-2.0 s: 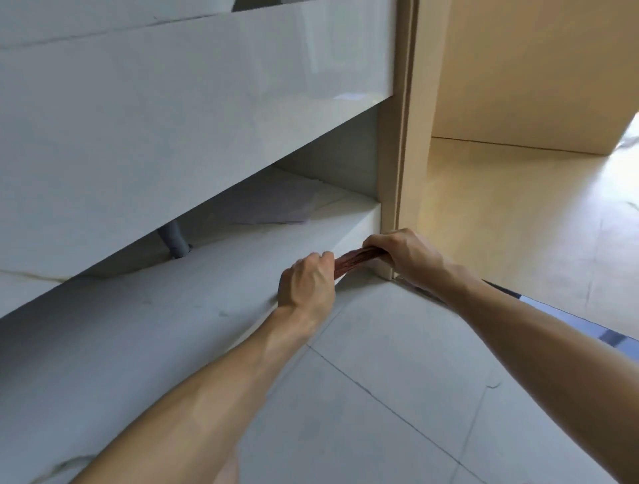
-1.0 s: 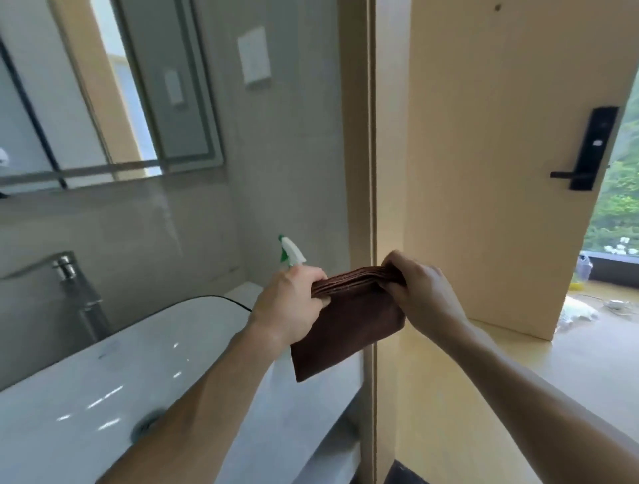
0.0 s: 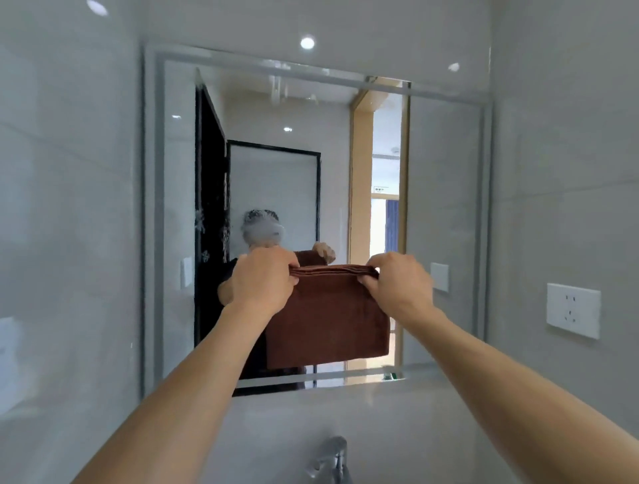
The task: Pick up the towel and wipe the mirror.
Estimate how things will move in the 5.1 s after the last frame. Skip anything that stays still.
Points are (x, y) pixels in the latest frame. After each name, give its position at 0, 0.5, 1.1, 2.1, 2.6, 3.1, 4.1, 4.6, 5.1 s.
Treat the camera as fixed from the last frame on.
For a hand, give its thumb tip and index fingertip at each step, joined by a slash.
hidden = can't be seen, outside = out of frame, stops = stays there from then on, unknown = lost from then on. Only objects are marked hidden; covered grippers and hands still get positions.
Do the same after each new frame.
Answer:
folded brown towel: (327, 319) (326, 222) (335, 212) (301, 155) (305, 117) (224, 95) (308, 106) (283, 133) (256, 162)
left hand: (298, 268)/(301, 261) (285, 180)/(289, 182) (321, 198)/(307, 174) (329, 162)/(315, 129) (326, 126)/(328, 94) (249, 96)/(241, 64) (336, 102)/(313, 76) unknown
right hand: (360, 271)/(366, 275) (362, 186)/(361, 188) (356, 178)/(363, 171) (338, 166)/(330, 164) (326, 149)/(314, 149) (274, 144)/(265, 131) (362, 167)/(351, 153) unknown

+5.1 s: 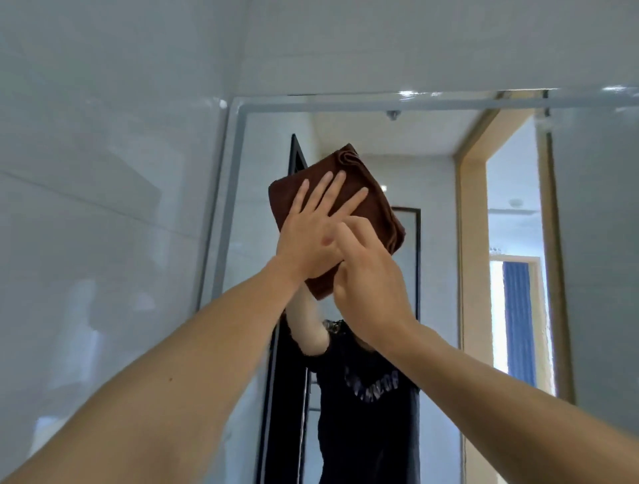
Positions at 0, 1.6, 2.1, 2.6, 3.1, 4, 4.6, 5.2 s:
folded brown towel: (337, 215) (515, 356) (332, 360) (247, 371) (419, 429) outside outside outside
left hand: (356, 229)/(361, 191) (541, 384)/(547, 334) (357, 381)/(356, 328) (272, 363)/(243, 331) (466, 441)/(414, 386) outside/(327, 475) outside outside
right hand: (349, 264)/(330, 242) (569, 386)/(505, 353) (421, 360)/(418, 320) (441, 381)/(436, 329) (589, 437)/(571, 378) outside/(404, 452) outside outside

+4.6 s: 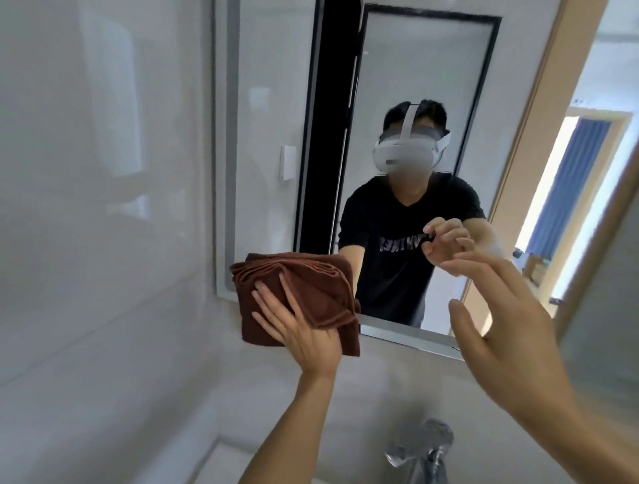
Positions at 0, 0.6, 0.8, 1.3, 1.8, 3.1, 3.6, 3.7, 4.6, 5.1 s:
folded brown towel: (298, 302) (523, 297) (596, 235) outside outside outside outside outside outside outside
left hand: (332, 290)/(280, 273) (545, 335)/(579, 285) (609, 275)/outside outside outside outside outside outside outside outside
right hand: (453, 305)/(441, 270) (638, 347)/(631, 310) outside (627, 174)/outside outside outside outside outside outside outside

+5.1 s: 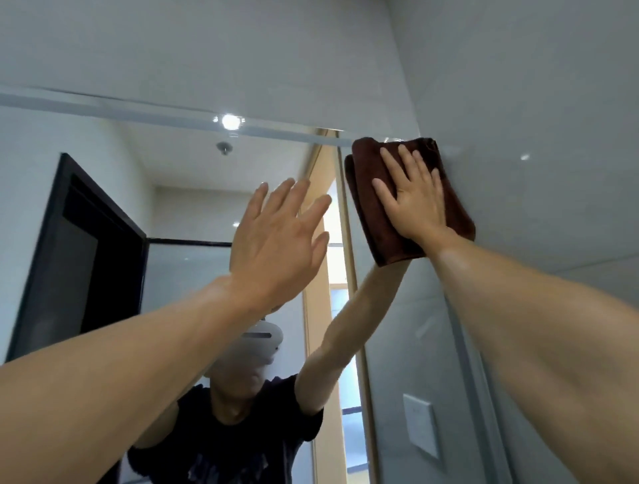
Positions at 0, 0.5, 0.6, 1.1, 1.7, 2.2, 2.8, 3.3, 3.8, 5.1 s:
folded brown towel: (406, 200) (340, 260) (297, 271) (259, 324) (445, 351) (360, 391) outside (362, 429) outside outside
left hand: (326, 229)/(324, 197) (228, 268)/(231, 227) (203, 279)/(204, 235) (187, 333)/(183, 274) (308, 368)/(307, 305) (154, 400)/(157, 326) outside (232, 445)/(234, 380) outside/(274, 452) outside
right hand: (379, 182)/(386, 151) (302, 243)/(319, 201) (254, 259)/(268, 211) (214, 330)/(212, 277) (418, 332)/(426, 289) (324, 364)/(352, 318) outside/(16, 427) (324, 431)/(326, 369) (426, 479)/(445, 424) outside

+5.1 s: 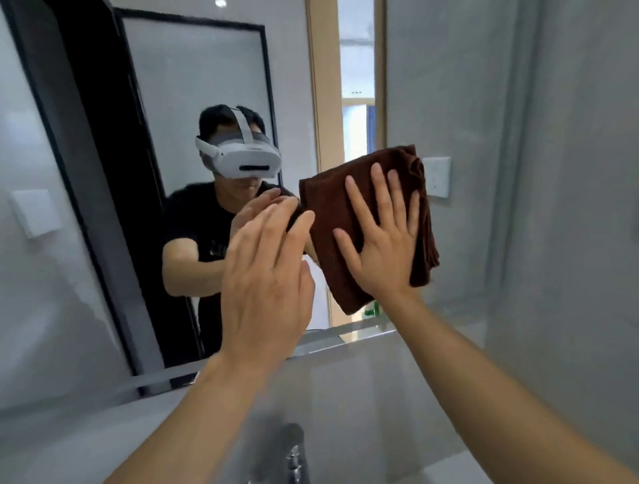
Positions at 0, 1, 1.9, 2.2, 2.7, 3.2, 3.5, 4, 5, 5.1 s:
folded brown towel: (369, 227) (371, 309) (47, 363) (9, 328) (39, 20) outside (475, 15) outside outside outside
left hand: (295, 259)/(303, 212) (207, 305)/(209, 258) outside outside outside outside outside outside outside outside
right hand: (340, 222)/(355, 177) (350, 294)/(381, 267) outside outside outside outside outside outside outside outside

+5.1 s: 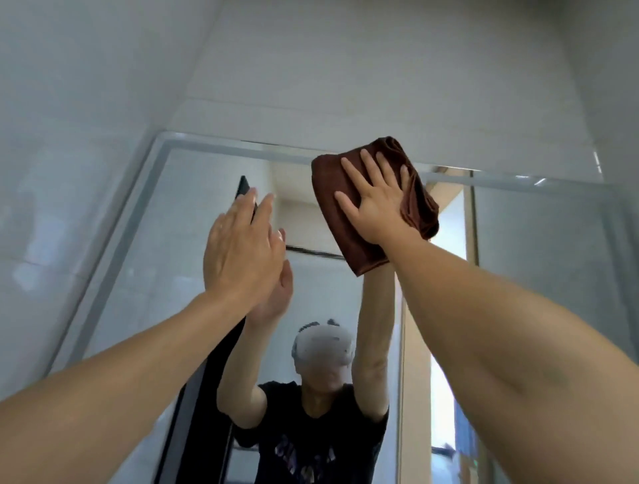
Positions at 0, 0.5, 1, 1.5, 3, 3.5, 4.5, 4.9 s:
folded brown towel: (373, 203) (578, 248) (551, 234) (307, 190) outside outside outside outside
left hand: (272, 229)/(265, 194) (395, 261)/(389, 228) (347, 262)/(345, 228) (171, 245)/(178, 216) outside outside outside outside
right hand: (340, 192)/(346, 161) (541, 224)/(558, 196) (517, 207)/(543, 185) (264, 177)/(278, 148) outside outside outside outside

